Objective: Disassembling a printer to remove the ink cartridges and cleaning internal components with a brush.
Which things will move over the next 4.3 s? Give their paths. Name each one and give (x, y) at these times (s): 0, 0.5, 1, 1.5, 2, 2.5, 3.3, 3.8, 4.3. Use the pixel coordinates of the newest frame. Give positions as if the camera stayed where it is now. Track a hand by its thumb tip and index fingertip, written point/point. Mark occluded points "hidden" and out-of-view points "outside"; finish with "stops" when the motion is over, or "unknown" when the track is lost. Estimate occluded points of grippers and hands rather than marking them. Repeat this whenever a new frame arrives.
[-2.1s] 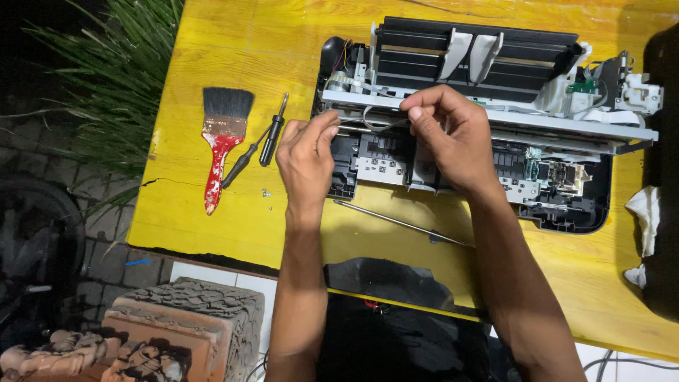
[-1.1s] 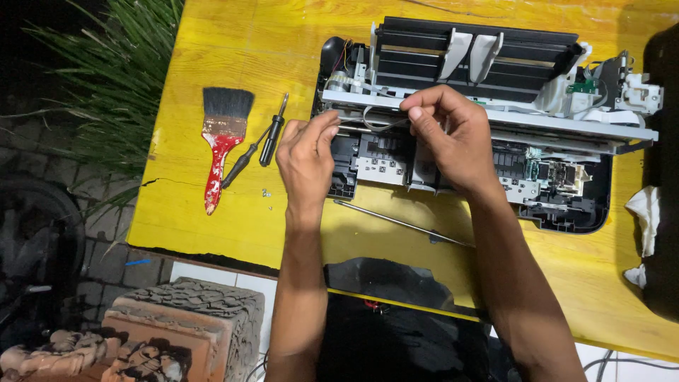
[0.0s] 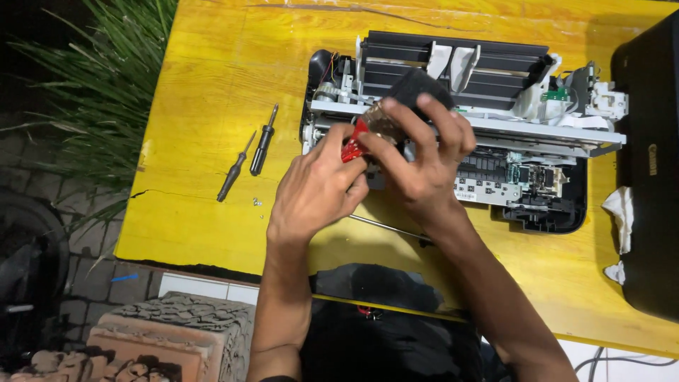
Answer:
red-handled paintbrush: (384, 119) (419, 97) (501, 96) (496, 97) (475, 101) (453, 130) (455, 125) (453, 133) (461, 129)
small white plastic lever: (392, 153) (400, 167) (370, 123) (363, 123) (362, 127) hidden hidden hidden hidden
left hand: (360, 172)/(358, 169) (388, 176)/(388, 170) (359, 133)/(364, 134) (359, 130)/(367, 129) (353, 125)/(357, 126) (345, 125)/(353, 129) (345, 128)/(349, 128) (347, 126)/(348, 129) (351, 129)/(351, 131)
right hand: (365, 136)/(366, 133) (426, 103)/(437, 99) (470, 113)/(491, 103) (438, 110)/(480, 92) (423, 111)/(447, 95) (403, 122)/(421, 117) (405, 118)/(422, 114) (420, 124)/(416, 124) (411, 119)/(427, 115)

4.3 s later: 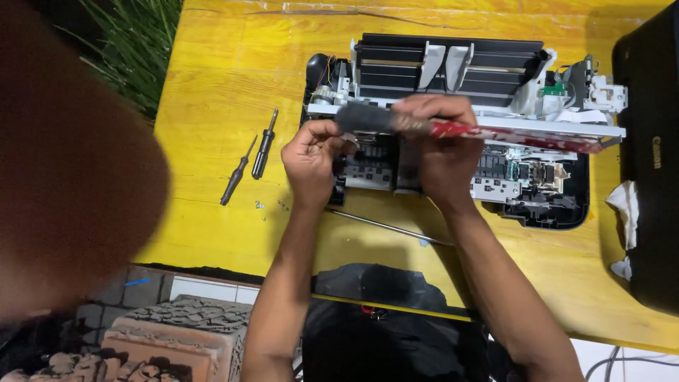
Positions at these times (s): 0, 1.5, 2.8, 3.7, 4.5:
red-handled paintbrush: (446, 128) (436, 111) (400, 139) (442, 106) (441, 106)
left hand: (345, 132)/(344, 134) (335, 128)/(333, 127) (332, 129)/(323, 119) (336, 129)/(332, 121) (333, 129)/(335, 119)
right hand: (400, 120)/(416, 116) (396, 117)/(422, 120) (377, 134)/(383, 128) (401, 109)/(415, 111) (402, 108)/(417, 112)

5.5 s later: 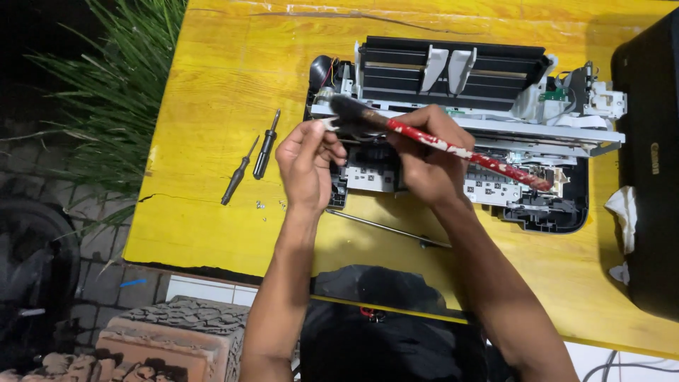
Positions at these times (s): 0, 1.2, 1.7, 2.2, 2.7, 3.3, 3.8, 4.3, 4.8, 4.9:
red-handled paintbrush: (414, 134) (418, 128) (412, 127) (452, 94) (443, 94) (437, 93) (435, 93) (407, 109) (412, 108) (421, 105)
small white plastic lever: (329, 124) (329, 128) (334, 138) (339, 149) (349, 128) (361, 127) (367, 128) (317, 123) (328, 126) (330, 126)
left hand: (318, 126)/(325, 127) (320, 128)/(330, 126) (327, 129)/(337, 127) (331, 140)/(344, 146) (337, 130)/(342, 122) (357, 135)/(353, 128) (356, 135)/(359, 125) (316, 132)/(319, 124) (324, 134)/(325, 130) (325, 134)/(327, 129)
right hand: (393, 130)/(395, 125) (396, 125)/(405, 127) (394, 127)/(394, 130) (438, 105)/(440, 112) (424, 114)/(426, 114) (419, 111)/(431, 99) (416, 113)/(429, 108) (399, 128)/(404, 117) (397, 126)/(408, 113) (406, 122)/(417, 112)

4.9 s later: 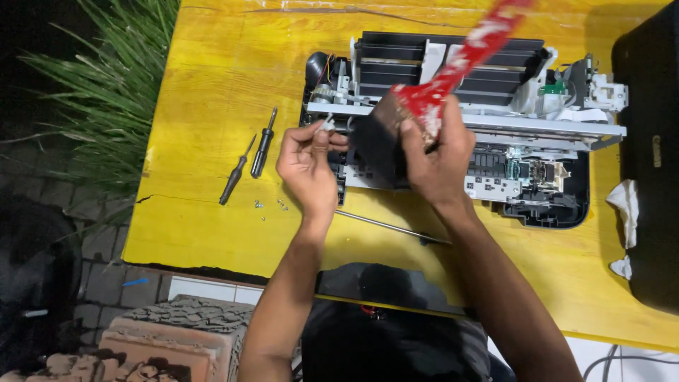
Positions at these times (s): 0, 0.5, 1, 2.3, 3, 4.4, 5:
red-handled paintbrush: (419, 101) (423, 100) (432, 99) (424, 111) (414, 108) (405, 116) (463, 85)
small white plastic lever: (327, 124) (327, 124) (334, 123) (334, 122) (331, 124) (332, 125) (341, 129)
left hand: (322, 132)/(324, 127) (321, 130)/(323, 126) (327, 129)/(328, 125) (328, 128)/(329, 125) (326, 130)/(329, 125) (328, 130)/(333, 126) (335, 135)/(343, 131)
right hand: (404, 119)/(415, 108) (407, 122)/(417, 110) (410, 120)/(417, 115) (405, 132)/(411, 127) (395, 129)/(405, 136) (396, 129)/(410, 121) (432, 107)/(449, 98)

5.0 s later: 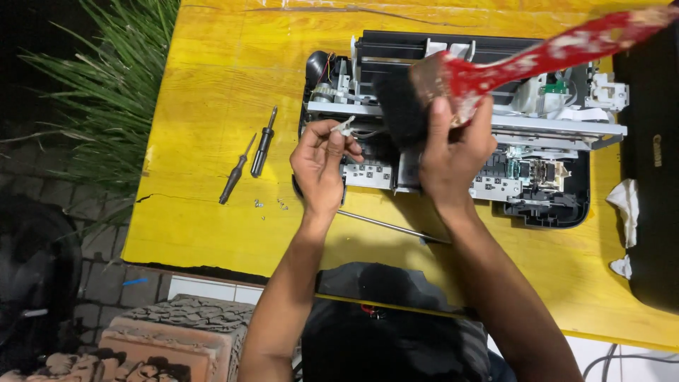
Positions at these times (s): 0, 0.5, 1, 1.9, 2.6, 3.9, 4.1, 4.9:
red-handled paintbrush: (467, 83) (458, 91) (438, 90) (458, 89) (468, 83) (423, 127) (403, 134) (444, 108)
left hand: (338, 133)/(345, 129) (339, 129)/(342, 126) (338, 130)/(339, 127) (338, 128)/(332, 125) (343, 134)/(350, 130) (338, 126)/(337, 121) stops
right hand: (435, 106)/(453, 96) (426, 112)/(431, 111) (406, 115)/(419, 107) (437, 106)/(441, 104) (432, 101)/(443, 98) (390, 132)/(404, 120) (380, 132)/(386, 123) (411, 112)/(420, 111)

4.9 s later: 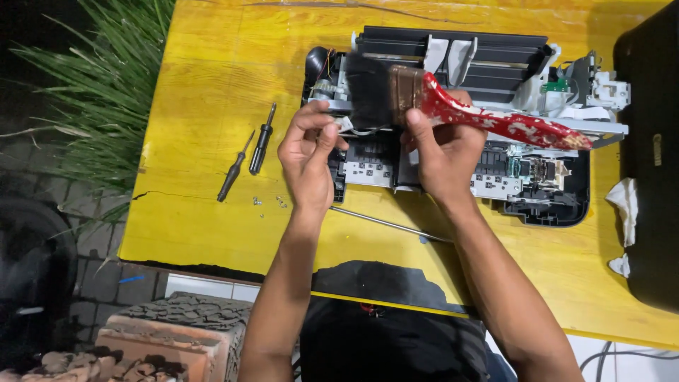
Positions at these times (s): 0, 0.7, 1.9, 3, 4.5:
red-handled paintbrush: (443, 106) (444, 173) (224, 133) (234, 126) (227, 144)
small white plastic lever: (344, 124) (310, 117) (261, 154) (363, 165) (354, 159)
left hand: (331, 123)/(331, 120) (300, 124)/(300, 117) (237, 154)/(217, 132) (240, 143)/(226, 124) (327, 144)/(334, 138)
right hand: (411, 109)/(419, 108) (416, 183)/(428, 175) (273, 159)/(277, 160) (370, 167)/(374, 168) (362, 165)/(365, 161)

